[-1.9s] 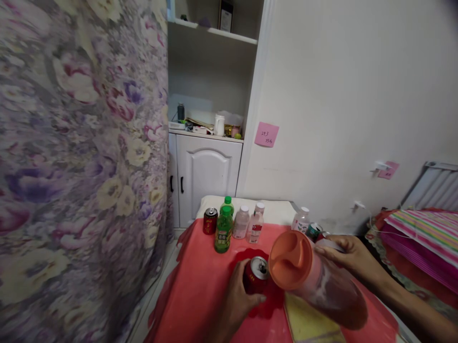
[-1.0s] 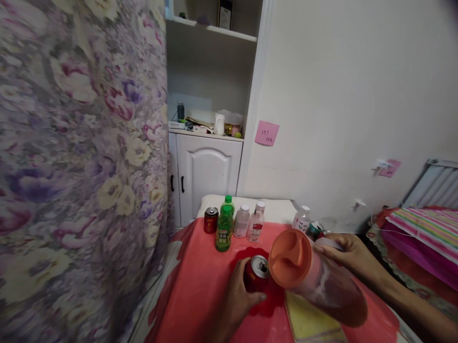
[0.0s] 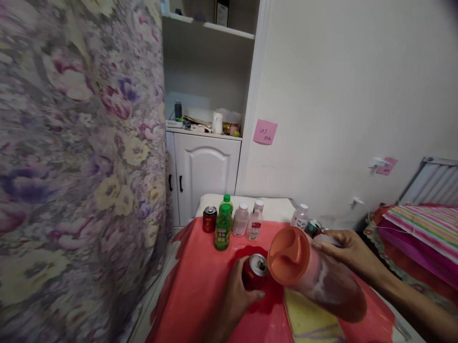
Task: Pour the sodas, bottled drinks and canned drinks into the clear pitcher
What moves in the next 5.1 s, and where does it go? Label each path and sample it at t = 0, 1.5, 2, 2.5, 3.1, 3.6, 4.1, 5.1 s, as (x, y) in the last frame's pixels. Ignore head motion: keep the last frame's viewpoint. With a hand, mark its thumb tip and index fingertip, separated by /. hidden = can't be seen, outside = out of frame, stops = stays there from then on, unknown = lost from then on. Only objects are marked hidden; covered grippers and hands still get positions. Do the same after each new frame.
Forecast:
clear pitcher with orange lid: (317, 275) (316, 275) (315, 276) (313, 278) (313, 287) (315, 258) (309, 259) (307, 258)
left hand: (260, 296)/(252, 259) (260, 295)/(253, 257) (260, 297)/(254, 258) (262, 298)/(255, 259) (265, 290)/(253, 255) (262, 282)/(249, 255) (260, 281)/(248, 255) (269, 287)/(253, 257)
right hand: (312, 242)/(333, 256) (311, 242)/(327, 254) (310, 243)/(327, 255) (311, 246)/(333, 257) (332, 254)/(350, 272) (350, 248)/(354, 268) (343, 257)/(337, 268) (299, 320)/(297, 291)

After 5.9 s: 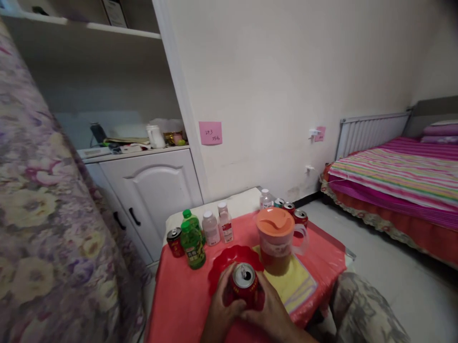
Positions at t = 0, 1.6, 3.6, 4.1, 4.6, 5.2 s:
red drink can: (245, 285) (316, 232) stops
dark red can with black top band: (176, 242) (176, 242) (170, 248) (190, 266) (218, 290) (237, 291)
left hand: (242, 299)/(235, 267) (232, 275)/(231, 270) (179, 252)/(170, 247) unknown
right hand: (241, 315)/(246, 271) (310, 239)/(317, 227) unknown

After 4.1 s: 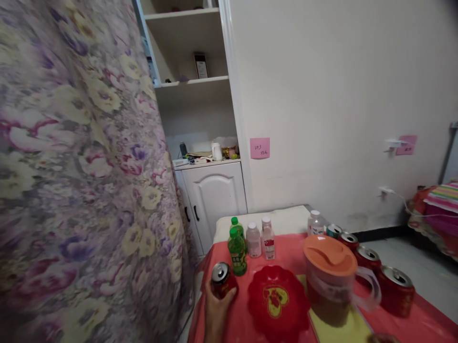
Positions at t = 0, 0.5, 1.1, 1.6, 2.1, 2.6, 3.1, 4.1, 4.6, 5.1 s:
clear pitcher with orange lid: (331, 282) (331, 282) (331, 282) (331, 282) (331, 282) (331, 282) (330, 275) (331, 278) (326, 277) (334, 297)
dark red can with black top band: (234, 264) (259, 302) (277, 309) (271, 303) (267, 298) (265, 295) (256, 286) (260, 281) (261, 283) (265, 290)

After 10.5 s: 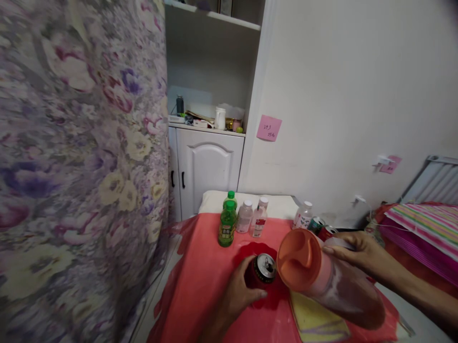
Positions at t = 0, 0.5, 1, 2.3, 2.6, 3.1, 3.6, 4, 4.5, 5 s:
clear pitcher with orange lid: (329, 279) (329, 280) (330, 279) (330, 280) (329, 280) (328, 281) (322, 283) (316, 285) (322, 282) (318, 253)
dark red can with black top band: (260, 272) (260, 272) (261, 272) (261, 272) (261, 272) (261, 273) (261, 273) (258, 272) (253, 264) (254, 262)
left hand: (264, 297)/(258, 257) (263, 298)/(257, 257) (263, 298)/(258, 257) (263, 300)/(257, 258) (264, 300)/(258, 258) (263, 300)/(259, 258) (263, 300)/(259, 259) (267, 298)/(259, 257) (262, 284)/(252, 250) (260, 276)/(249, 251)

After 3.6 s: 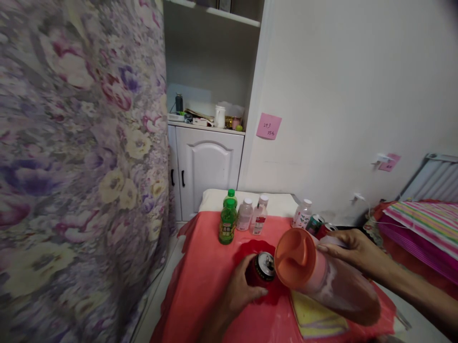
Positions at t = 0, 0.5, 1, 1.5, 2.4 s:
clear pitcher with orange lid: (321, 278) (315, 280) (321, 277) (317, 249) (315, 250)
dark red can with black top band: (261, 270) (259, 268) (253, 261) stops
left hand: (263, 295)/(259, 255) (267, 293)/(259, 253) (263, 280)/(252, 247) (260, 273)/(249, 248) (261, 273)/(250, 249)

